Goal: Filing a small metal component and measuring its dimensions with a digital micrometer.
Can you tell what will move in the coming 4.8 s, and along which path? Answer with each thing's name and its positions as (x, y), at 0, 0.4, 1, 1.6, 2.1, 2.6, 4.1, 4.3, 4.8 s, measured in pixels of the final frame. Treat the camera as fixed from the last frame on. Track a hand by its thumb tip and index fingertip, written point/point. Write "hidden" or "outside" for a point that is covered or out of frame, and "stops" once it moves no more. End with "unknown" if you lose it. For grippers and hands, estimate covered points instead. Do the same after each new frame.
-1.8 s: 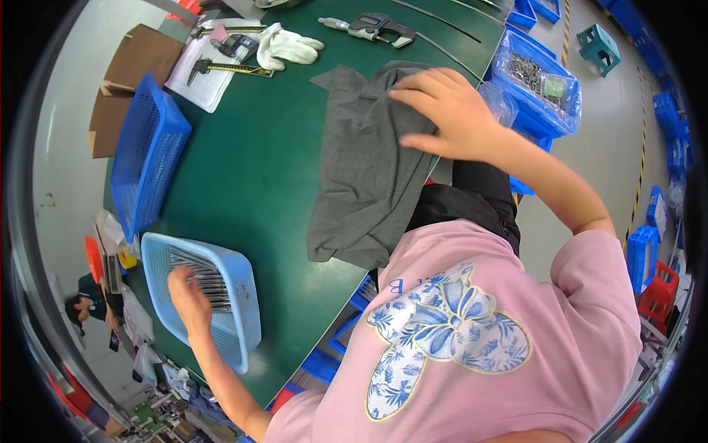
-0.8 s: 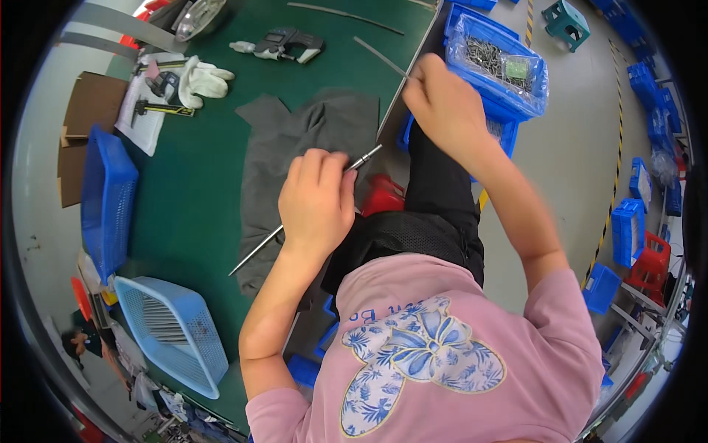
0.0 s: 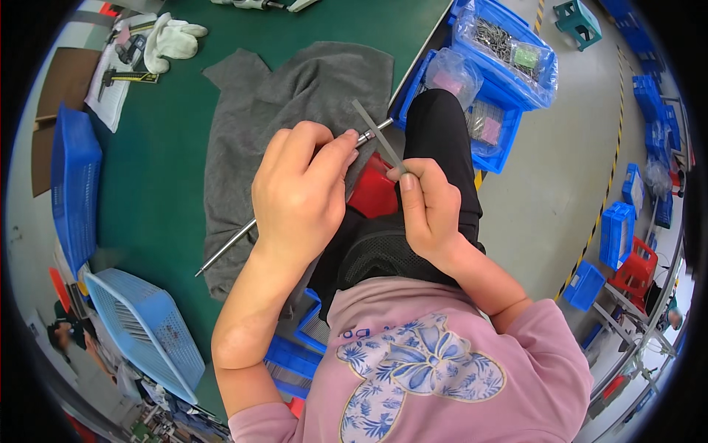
thin flat gray file: (383, 141) (381, 143) (388, 155) (387, 150) (383, 152) (375, 142) (371, 134) (386, 159) (370, 138)
right hand: (400, 177)/(396, 171) (396, 179)/(393, 166) (411, 193)/(399, 170) (414, 192)/(399, 168) (401, 180)/(391, 161) (391, 178)/(378, 154) (405, 176)/(387, 154) (397, 189)/(384, 166) (382, 178)/(371, 153)

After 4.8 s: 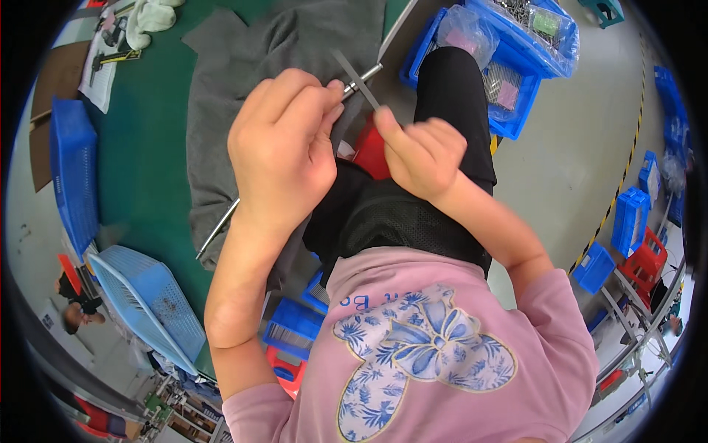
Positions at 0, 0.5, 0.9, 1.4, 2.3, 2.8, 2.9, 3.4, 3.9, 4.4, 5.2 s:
thin flat gray file: (366, 92) (409, 144) (389, 115) (395, 113) (399, 131) (392, 129) (392, 129) (356, 80) (385, 103) (385, 110) (371, 97)
left hand: (329, 105)/(332, 98) (331, 106)/(331, 101) (327, 106)/(331, 93) (332, 106)/(332, 95) (343, 112)/(340, 105) (344, 111)/(341, 104) (344, 109)/(340, 102) (345, 112)/(345, 104) (350, 111)/(350, 103) (349, 117)/(349, 109) (345, 118)/(344, 110)
right hand: (384, 137)/(369, 108) (424, 162)/(416, 148) (416, 154)/(409, 130) (419, 157)/(412, 131) (417, 170)/(412, 144) (413, 163)/(404, 140) (412, 161)/(401, 137) (396, 130)/(373, 101) (421, 144)/(395, 116) (414, 144)/(394, 120) (387, 130)/(376, 113)

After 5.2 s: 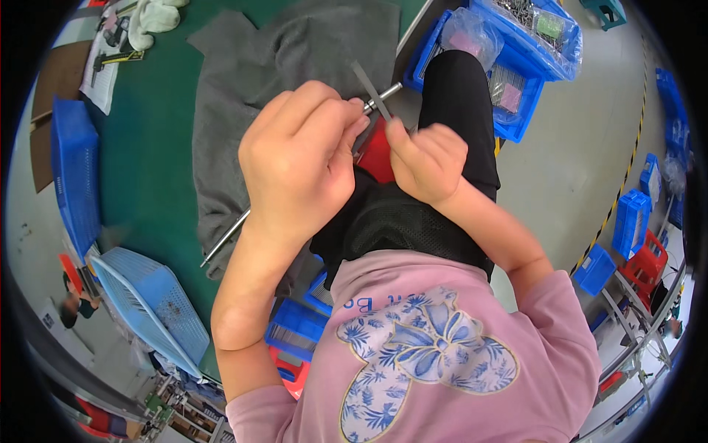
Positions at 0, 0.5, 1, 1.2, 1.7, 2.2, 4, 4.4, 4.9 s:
thin flat gray file: (378, 102) (373, 99) (361, 84) (371, 94) (383, 113) (387, 114) (398, 57) (415, 41) (493, 32)
right hand: (394, 136)/(384, 119) (383, 131)/(371, 114) (382, 118)/(372, 111) (386, 130)/(371, 108) (411, 142)/(394, 118) (416, 147)/(400, 124) (401, 107)/(405, 92) (416, 95)/(416, 88) (474, 59)/(471, 63)

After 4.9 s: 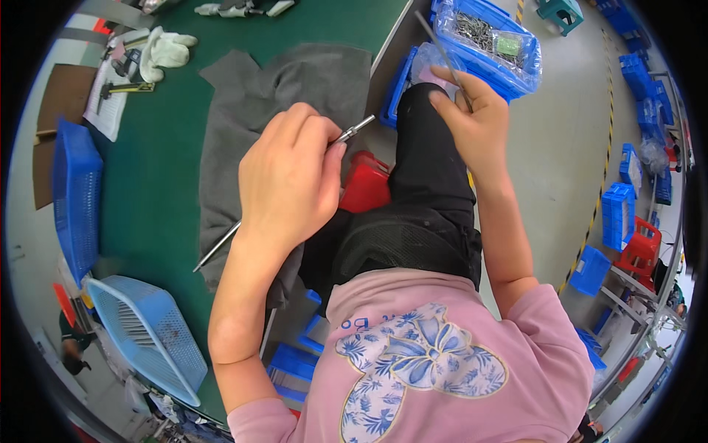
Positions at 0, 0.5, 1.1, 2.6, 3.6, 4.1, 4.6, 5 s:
long steel shaft: (280, 188) (113, 240) (246, 171) (282, 178) stops
thin flat gray file: (445, 58) (347, 105) (355, 74) (353, 111) (357, 113) (362, 124) (360, 125) (343, 104)
right hand: (432, 83)/(431, 88) (362, 142)/(335, 164) (347, 112)/(357, 138) (366, 146)/(364, 161) (374, 150)/(373, 164) (369, 159)/(370, 167) (375, 158)/(377, 174) (365, 142)/(366, 158)

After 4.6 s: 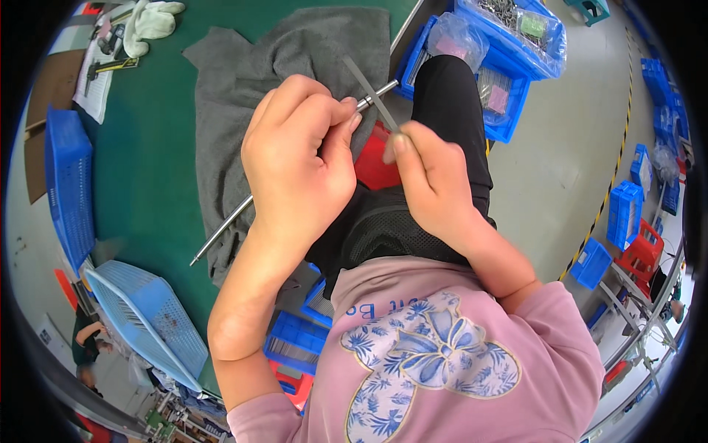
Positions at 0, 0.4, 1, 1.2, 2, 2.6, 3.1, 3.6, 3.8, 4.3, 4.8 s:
thin flat gray file: (375, 99) (355, 74) (374, 99) (371, 86) (395, 102) (391, 102) (442, 109) (406, 107) (386, 117) (395, 115) (386, 108)
right hand: (390, 139)/(392, 156) (380, 119)/(380, 136) (377, 131)/(380, 146) (378, 129)/(380, 140) (406, 135)/(411, 159) (406, 142)/(413, 160) (444, 161)/(434, 164) (431, 156)/(415, 123) (422, 164)/(398, 133) (424, 163)/(403, 130) (417, 166)/(391, 125)

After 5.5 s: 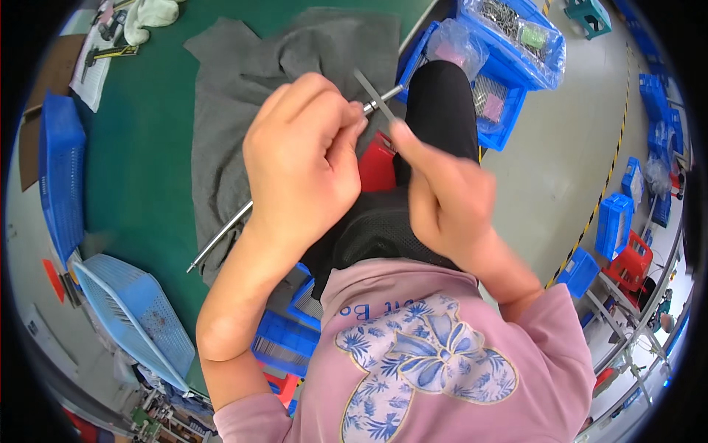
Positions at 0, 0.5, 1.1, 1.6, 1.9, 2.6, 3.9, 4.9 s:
thin flat gray file: (386, 110) (397, 132) (394, 130) (377, 115) (384, 128) (361, 89) (390, 138) (362, 94)
right hand: (415, 167)/(395, 124) (419, 186)/(402, 144) (413, 179)/(399, 144) (399, 157)/(384, 125) (385, 159)/(381, 129) (407, 146)/(374, 103) (414, 174)/(400, 147) (396, 148)/(367, 111)

